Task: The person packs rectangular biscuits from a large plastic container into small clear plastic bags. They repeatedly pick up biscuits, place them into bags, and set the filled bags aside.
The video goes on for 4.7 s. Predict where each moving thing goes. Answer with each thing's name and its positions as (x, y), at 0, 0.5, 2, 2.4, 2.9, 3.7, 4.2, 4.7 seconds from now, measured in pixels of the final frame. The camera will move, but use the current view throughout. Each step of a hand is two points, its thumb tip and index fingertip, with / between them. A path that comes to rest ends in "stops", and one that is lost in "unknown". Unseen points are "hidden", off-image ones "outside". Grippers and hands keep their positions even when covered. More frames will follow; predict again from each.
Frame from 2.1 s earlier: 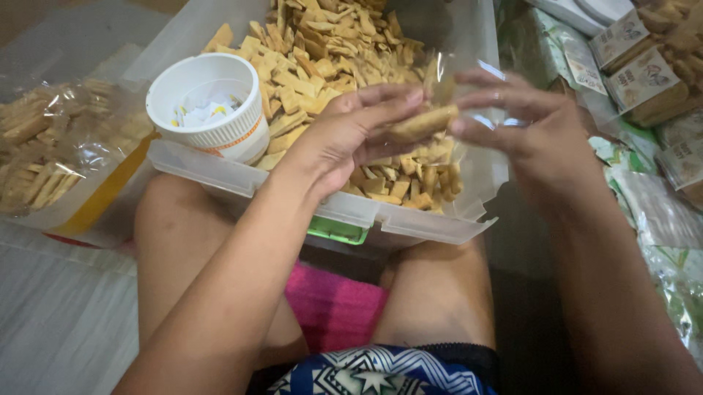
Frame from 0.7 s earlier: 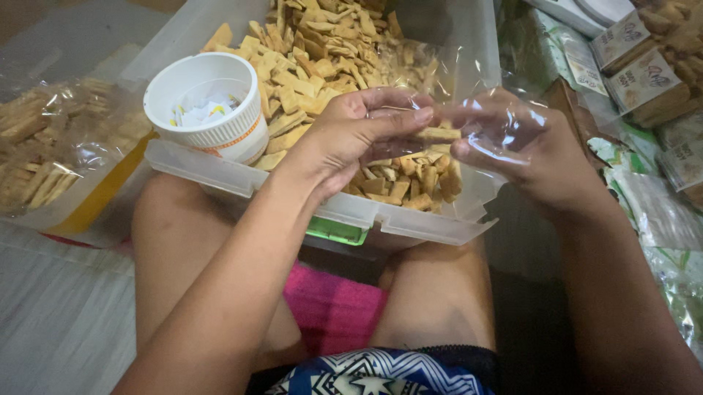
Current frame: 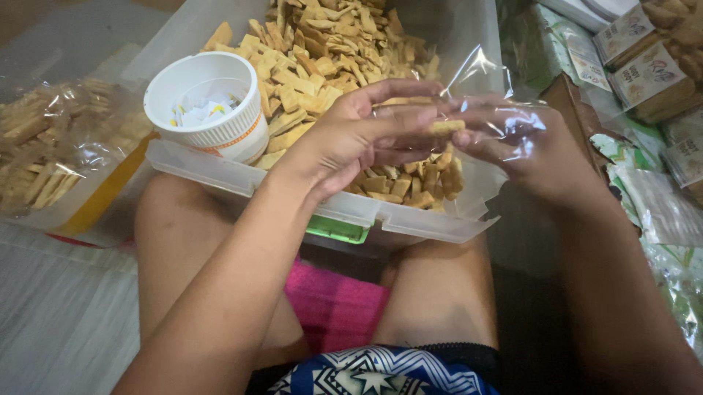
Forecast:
small clear plastic bag: (467, 110) (464, 108) (364, 16) (352, 11) (357, 11) (347, 18) (364, 22) (440, 67)
rectangular biscuit: (437, 128) (439, 134) (363, 52) (353, 50) (359, 47) (364, 44) (376, 54) (406, 92)
rectangular biscuit: hidden hidden hidden hidden (380, 115) (394, 81) outside (437, 51)
left hand: (420, 113)/(431, 93) (422, 123)/(430, 124) (341, 50)/(343, 44) (331, 47)/(335, 42) (336, 48)/(340, 40) (342, 44)/(347, 38) (357, 48)/(365, 43) (393, 77)/(402, 68)
right hand: (458, 144)/(448, 123) (460, 150)/(449, 127) (382, 158)/(367, 138) (364, 159)/(360, 134) (395, 113)/(396, 113) (403, 83)/(407, 75) (539, 22)/(544, 0) (460, 62)/(473, 31)

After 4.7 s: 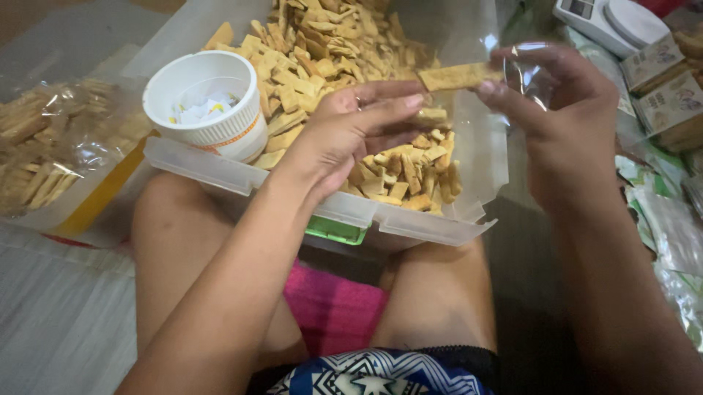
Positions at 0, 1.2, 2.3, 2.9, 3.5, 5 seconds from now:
small clear plastic bag: (461, 93) (476, 81) (420, 66) (409, 69) (411, 65) (419, 77)
rectangular biscuit: (423, 116) (436, 116) (390, 107) (373, 111) (374, 113) (377, 124)
rectangular biscuit: (459, 77) (466, 37) (388, 21) (376, 29) (373, 27) (383, 32)
rectangular biscuit: (354, 173) (354, 173) (354, 173) (347, 160) (516, 64) (546, 43)
left hand: (410, 102)/(418, 89) (432, 99)/(437, 76) (390, 31)/(396, 37) (372, 40)/(379, 42) (370, 37)/(373, 39) (370, 32)/(387, 44)
right hand: (484, 90)/(501, 57) (493, 66)/(517, 39) (486, 80)/(485, 60) (361, 184)/(368, 165) (531, 88)/(525, 83) (591, 62)/(589, 60)

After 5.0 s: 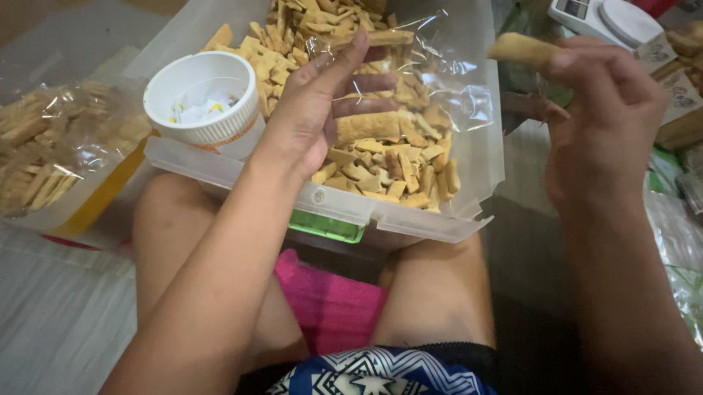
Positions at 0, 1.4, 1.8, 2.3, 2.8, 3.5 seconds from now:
small clear plastic bag: (406, 82) (402, 97) (401, 102) (396, 104) (395, 109) (390, 112)
rectangular biscuit: (367, 126) (367, 135) (370, 141) (366, 140) (368, 144) (369, 148)
rectangular biscuit: (371, 39) (386, 51) (393, 58) (391, 60) (395, 65) (393, 69)
rectangular biscuit: (527, 50) (475, 82) (479, 81) (429, 100) (407, 90) (396, 92)
left hand: (358, 40)/(377, 50) (370, 46)/(388, 65) (378, 55)/(393, 72) (378, 52)/(390, 74) (383, 58)/(396, 77) (390, 71)/(403, 86)
right hand: (567, 70)/(566, 68) (503, 96)/(523, 71) (501, 102)/(518, 79) (467, 114)/(483, 89) (438, 110)/(451, 100) (429, 109)/(443, 96)

